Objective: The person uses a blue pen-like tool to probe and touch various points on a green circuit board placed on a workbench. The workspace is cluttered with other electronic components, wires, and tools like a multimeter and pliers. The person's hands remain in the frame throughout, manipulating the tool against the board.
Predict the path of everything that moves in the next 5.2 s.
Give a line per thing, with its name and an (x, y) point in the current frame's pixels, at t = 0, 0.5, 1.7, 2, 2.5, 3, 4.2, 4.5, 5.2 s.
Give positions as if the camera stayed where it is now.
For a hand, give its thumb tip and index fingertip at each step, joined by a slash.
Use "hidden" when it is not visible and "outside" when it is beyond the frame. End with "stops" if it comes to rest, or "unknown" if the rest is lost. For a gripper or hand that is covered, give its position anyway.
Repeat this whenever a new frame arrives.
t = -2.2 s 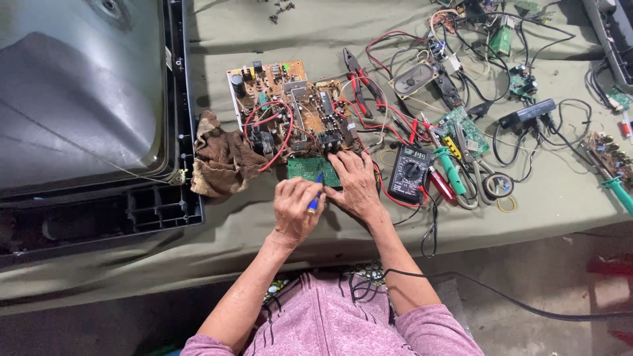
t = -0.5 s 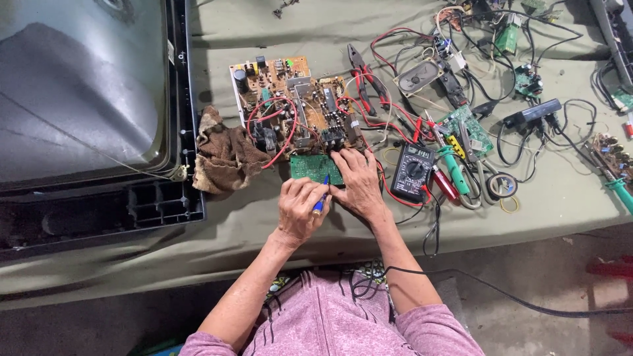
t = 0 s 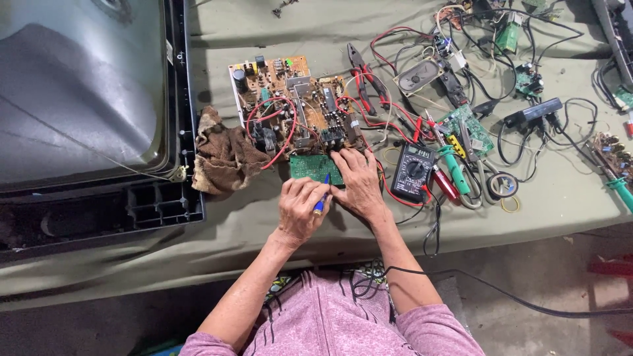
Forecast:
left hand: (331, 194)/(329, 186) (329, 191)/(328, 184) (332, 192)/(331, 184) (332, 192)/(331, 184) (334, 189)/(331, 180) (335, 192)/(332, 183) (335, 191)/(333, 184) (335, 191)/(333, 184) (318, 195)/(315, 183)

